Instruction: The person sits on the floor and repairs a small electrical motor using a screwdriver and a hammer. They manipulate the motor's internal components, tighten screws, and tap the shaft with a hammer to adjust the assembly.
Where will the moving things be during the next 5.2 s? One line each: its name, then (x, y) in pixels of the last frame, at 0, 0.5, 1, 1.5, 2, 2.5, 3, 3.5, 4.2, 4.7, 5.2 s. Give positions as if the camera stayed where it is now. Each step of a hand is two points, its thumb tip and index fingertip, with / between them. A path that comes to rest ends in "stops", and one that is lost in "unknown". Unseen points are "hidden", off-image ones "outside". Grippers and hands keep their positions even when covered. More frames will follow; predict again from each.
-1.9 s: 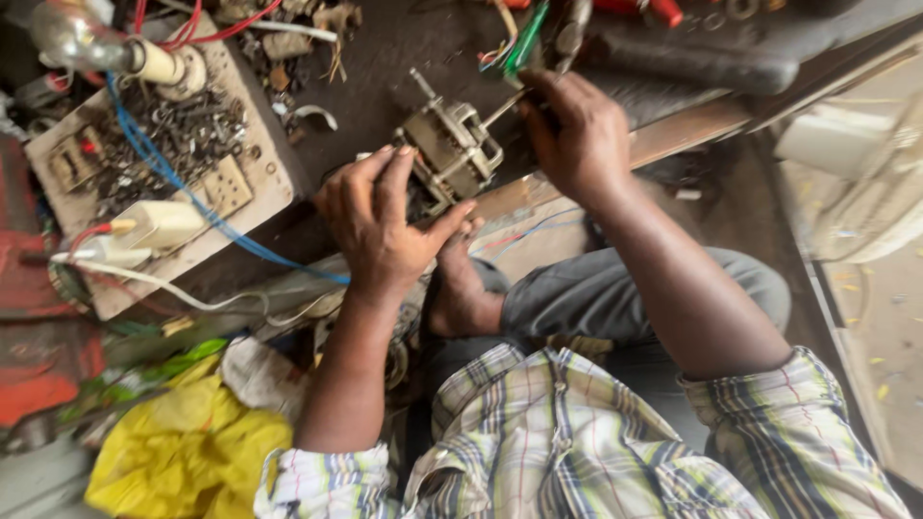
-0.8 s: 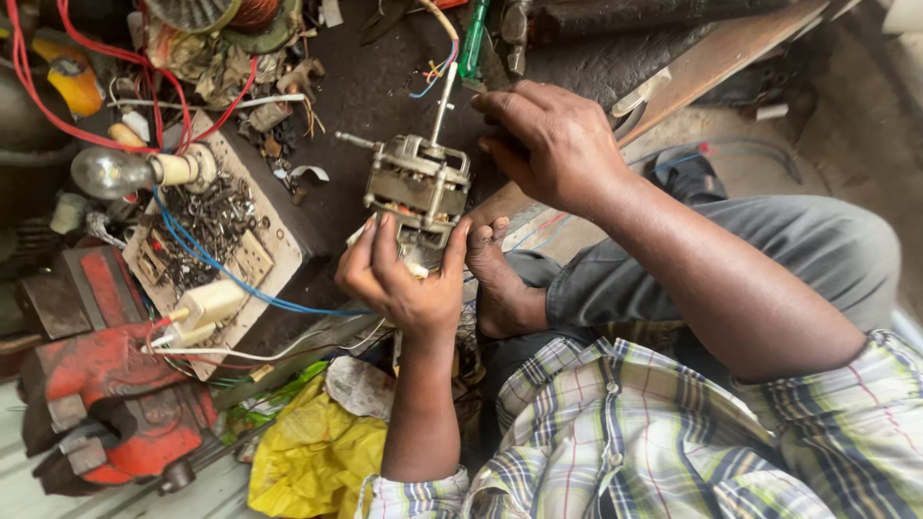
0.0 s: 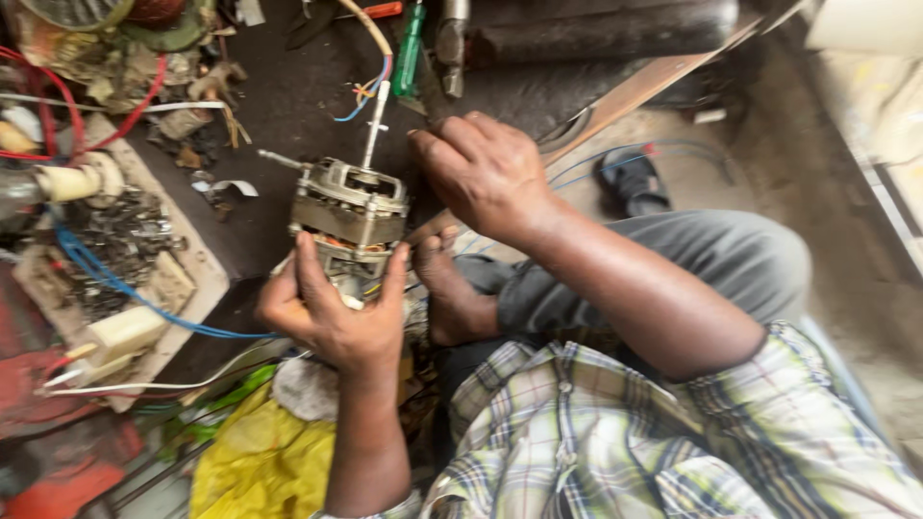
small electric motor with shaft: (349, 216) (348, 206) (338, 217) (338, 220) (335, 220) (340, 215) (339, 220) (343, 219) (351, 228) (390, 325) (392, 358)
green-handled screwdriver: (410, 48) (410, 48) (410, 48) (410, 48) (410, 48) (478, 133) (552, 226) (568, 288) (579, 324) (590, 347) (589, 363)
left hand: (404, 247)/(303, 235) (389, 240)/(302, 212) (368, 259)/(289, 234) (367, 263)/(285, 239) (361, 266)/(281, 240) (361, 271)/(282, 239) (359, 270)/(280, 242) (365, 275)/(275, 224) (366, 260)/(324, 187) (363, 359)/(383, 297) (364, 389)/(384, 323)
right hand: (434, 165)/(417, 133) (433, 164)/(426, 142) (434, 172)/(430, 149) (435, 176)/(428, 152) (426, 121)/(396, 84) (436, 103)/(415, 70) (562, 247)/(596, 228) (566, 305)/(569, 284) (578, 340)/(568, 316) (590, 360)/(577, 336) (584, 378)/(573, 350)

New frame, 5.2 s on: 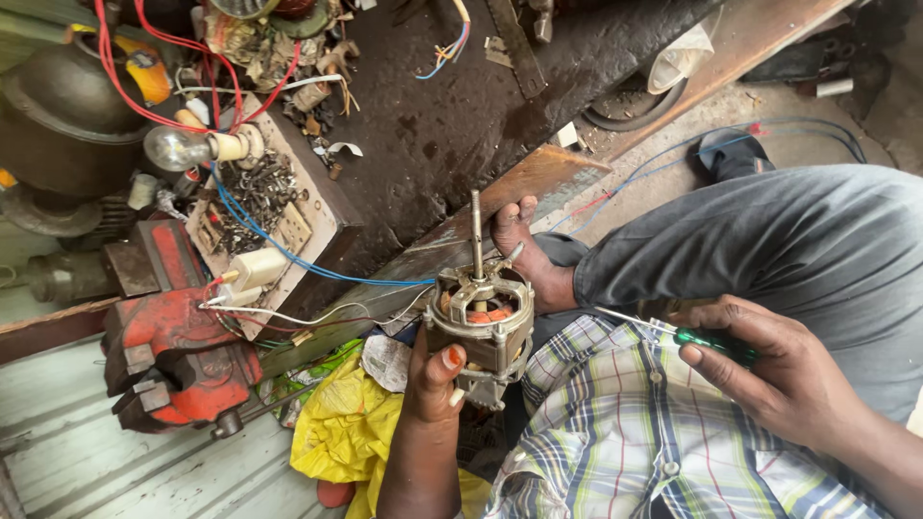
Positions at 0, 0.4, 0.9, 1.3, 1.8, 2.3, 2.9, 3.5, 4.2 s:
small electric motor with shaft: (480, 326) (486, 330) (493, 333) (502, 328) (512, 322) (509, 320) stops
green-handled screwdriver: (695, 339) (673, 334) (671, 334) (642, 327) (619, 321) (607, 317) (611, 318) (592, 306) (602, 320)
left hand: (454, 352)/(473, 294) (453, 356)/(478, 310) (459, 361)/(481, 310) (473, 352)/(479, 293) (491, 348)/(501, 278) (489, 344)/(497, 278) (490, 346)/(500, 284) (483, 345)/(492, 288) (483, 346)/(491, 287)
right hand: (689, 356)/(676, 326) (670, 354)/(659, 321) (669, 359)/(662, 316) (643, 354)/(638, 314) (621, 346)/(616, 309) (614, 351)/(611, 309) (618, 351)/(611, 305) (653, 373)/(606, 307) (628, 360)/(597, 339)

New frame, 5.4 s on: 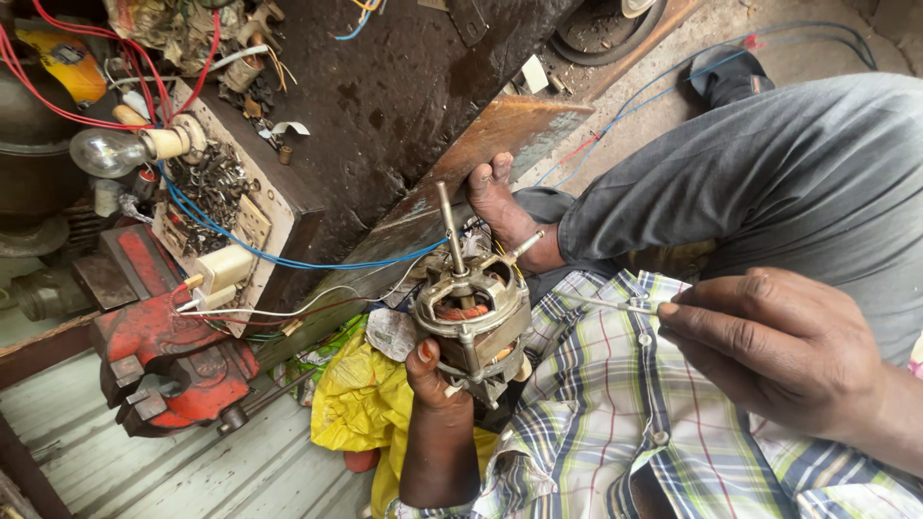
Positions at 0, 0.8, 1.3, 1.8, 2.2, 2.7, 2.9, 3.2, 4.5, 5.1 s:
small electric motor with shaft: (473, 323) (481, 315) (488, 313) (494, 311) (500, 312) (500, 307) (498, 298) (475, 318) (471, 304) (475, 302)
green-handled screwdriver: (646, 308) (638, 321) (600, 315) (593, 311) (595, 305) (596, 304) (619, 307) (667, 305) (577, 297) (570, 291)
left hand: (433, 351)/(464, 303) (452, 344)/(473, 296) (467, 348)/(473, 280) (476, 344)/(478, 267) (480, 345)/(486, 266) (479, 339)/(491, 270) (474, 329)/(496, 264) (412, 338)/(481, 242) (448, 338)/(458, 255) (453, 336)/(463, 253)
right hand: (671, 338)/(672, 309) (644, 343)/(644, 307) (595, 335)/(595, 297) (594, 333)/(593, 296) (606, 329)/(605, 299) (608, 334)/(610, 300) (629, 338)/(623, 299) (671, 344)/(665, 310) (596, 340)/(576, 307) (590, 334)/(563, 296)

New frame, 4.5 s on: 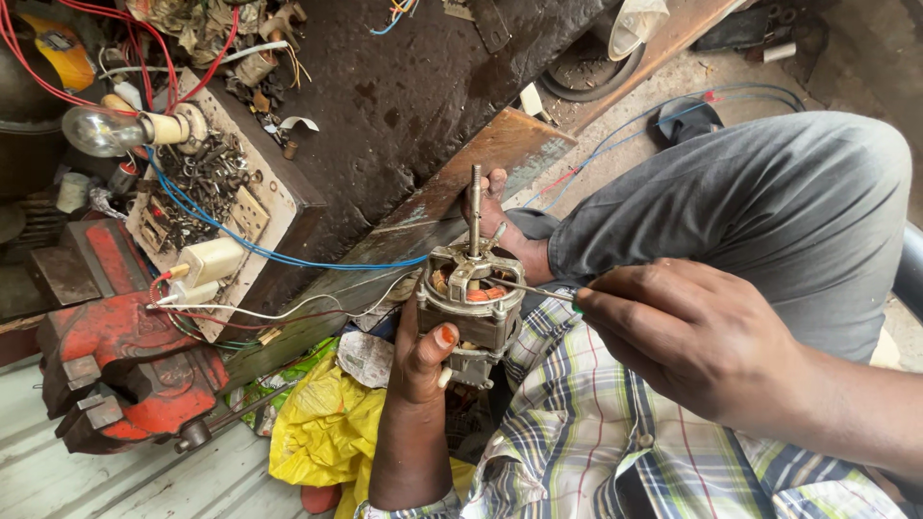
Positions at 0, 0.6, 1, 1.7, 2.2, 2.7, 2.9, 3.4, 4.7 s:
small electric motor with shaft: (470, 303) (474, 301) (479, 300) (375, 265) (398, 151) (404, 134) (390, 131) (403, 139) (393, 142)
green-handled screwdriver: (574, 300) (567, 295) (570, 295) (709, 231) (743, 113) outside outside stops
left hand: (449, 332)/(458, 257) (455, 329)/(463, 255) (461, 332)/(461, 251) (412, 296)/(311, 216) (426, 204)/(354, 106) (425, 181)/(378, 87) (427, 185)/(359, 117) (423, 194)/(331, 148) (401, 190)/(321, 150)
right hand: (598, 334)/(583, 299) (591, 329)/(570, 289) (594, 330)/(573, 290) (682, 253)/(695, 221) (706, 134)/(702, 104) outside (538, 46)/outside (510, 64)/(517, 71) (500, 116)/(517, 106)

